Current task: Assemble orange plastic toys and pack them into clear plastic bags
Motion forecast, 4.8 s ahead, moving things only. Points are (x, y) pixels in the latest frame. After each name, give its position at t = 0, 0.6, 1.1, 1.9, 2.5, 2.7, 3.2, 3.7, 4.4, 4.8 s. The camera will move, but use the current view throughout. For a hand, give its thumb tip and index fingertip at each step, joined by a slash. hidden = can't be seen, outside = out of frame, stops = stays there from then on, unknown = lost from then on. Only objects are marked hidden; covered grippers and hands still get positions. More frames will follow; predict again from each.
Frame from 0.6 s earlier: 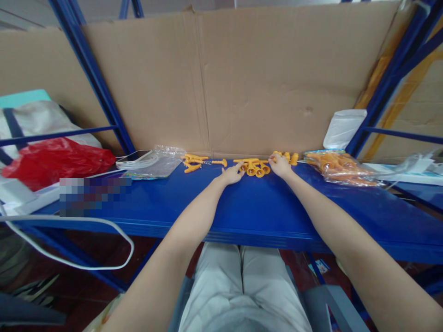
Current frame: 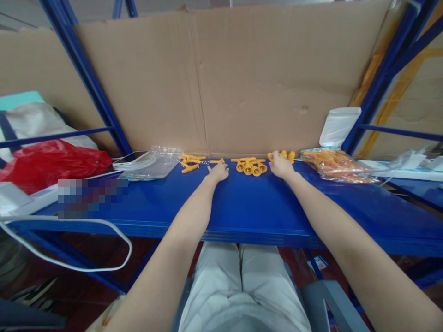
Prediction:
orange T-shaped plunger: (218, 161) (218, 161) hidden hidden (219, 136) (224, 140) (230, 158) (227, 166) (219, 163) (220, 162)
left hand: (227, 167)/(229, 167) (229, 168)/(228, 165) (229, 167)/(227, 162) (225, 158)/(222, 149) (225, 129)/(223, 129) (222, 125)/(223, 130) (224, 148)/(225, 150) (225, 166)/(226, 164) (218, 165)/(219, 162) (221, 163)/(222, 160)
right hand: (270, 162)/(270, 157) (270, 163)/(268, 159) (269, 164)/(267, 159) (269, 163)/(267, 159) (270, 163)/(266, 158) (268, 163)/(266, 157) (268, 164)/(265, 159) (268, 163)/(265, 159) (267, 162)/(261, 158) (267, 162)/(260, 157)

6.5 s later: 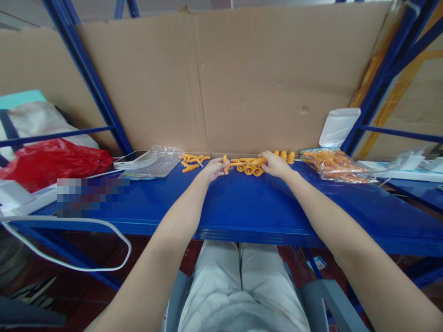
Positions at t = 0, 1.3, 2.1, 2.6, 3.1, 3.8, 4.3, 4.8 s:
right hand: (264, 164)/(256, 157) (253, 169)/(251, 160) (253, 168)/(252, 160) (252, 159)/(253, 161) (252, 160)/(254, 166) (251, 157)/(254, 167) (251, 156)/(255, 169) (250, 161)/(254, 166)

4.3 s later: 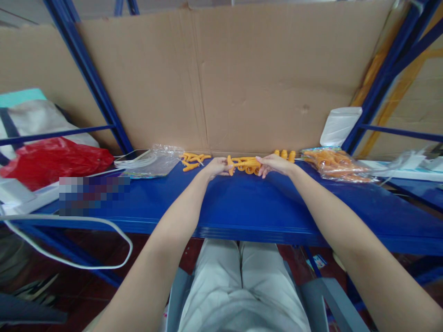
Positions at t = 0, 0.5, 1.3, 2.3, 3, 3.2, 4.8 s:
orange T-shaped plunger: (232, 165) (231, 165) (233, 165) (233, 166) (222, 159) (222, 161) hidden
orange funnel-shaped toy barrel: (250, 163) (249, 163) (250, 163) (251, 164) (231, 170) (231, 172) (243, 162)
left hand: (235, 167)/(233, 165) (233, 167)/(232, 165) (236, 168)/(235, 165) (238, 168)/(236, 165) (222, 154)/(221, 156) (222, 157)/(220, 157) (236, 164)/(240, 162)
right hand: (252, 155)/(256, 168) (251, 160)/(254, 165) (252, 156)/(256, 166) (257, 154)/(257, 165) (267, 160)/(270, 166) (262, 163)/(268, 168) (269, 166)/(268, 168)

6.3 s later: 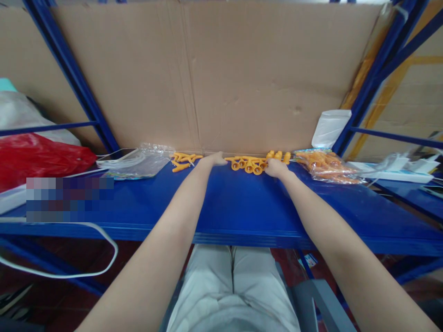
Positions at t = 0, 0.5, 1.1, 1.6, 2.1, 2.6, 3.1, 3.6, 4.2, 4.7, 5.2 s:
clear plastic bag with colorful header: (142, 162) (141, 162) (140, 161) (138, 159) (129, 153) (132, 126) (152, 150) (159, 164) (162, 162) (170, 154) (200, 165)

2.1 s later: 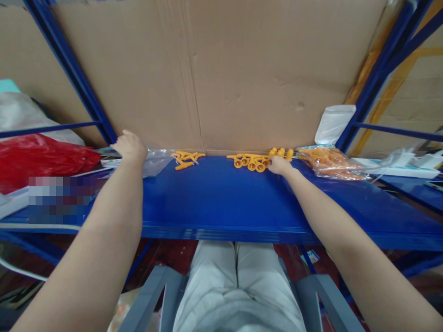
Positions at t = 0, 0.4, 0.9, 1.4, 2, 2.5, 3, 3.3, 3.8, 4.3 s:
clear plastic bag with colorful header: (133, 152) (135, 125) (156, 148) (163, 162) (165, 161) (173, 152) (203, 163) (204, 169) (198, 176) (199, 173)
left hand: (134, 142)/(124, 133) (124, 115)/(113, 105) (181, 155)/(172, 147) (185, 161)/(179, 160) (197, 163)/(184, 159) (195, 154)/(190, 151) (211, 173)/(214, 175) (213, 175)/(214, 178) (232, 170)/(223, 169) (236, 173)/(225, 172)

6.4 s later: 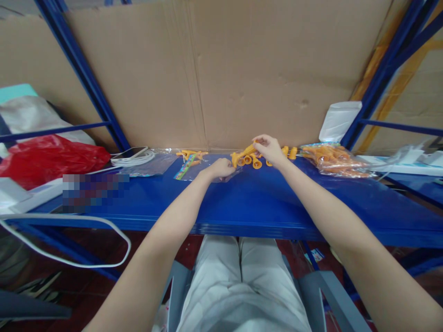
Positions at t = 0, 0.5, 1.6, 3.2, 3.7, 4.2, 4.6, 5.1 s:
assembled orange launcher toy: (246, 151) (241, 159) (228, 172) (226, 172) (225, 170) (223, 171) (223, 172) (230, 174)
clear plastic bag with colorful header: (206, 168) (207, 168) (212, 170) (227, 168) (228, 167) (228, 166) (228, 166) (224, 168)
left hand: (235, 170)/(231, 178) (231, 165)/(232, 171) (238, 160)/(239, 165) (215, 161)/(214, 164) unknown
right hand: (253, 144)/(250, 141) (244, 155)/(244, 153) (240, 173)/(236, 169) (239, 170)/(235, 168) (239, 168)/(240, 166) (234, 169)/(237, 168) (236, 171)/(235, 169) (236, 172)/(231, 170)

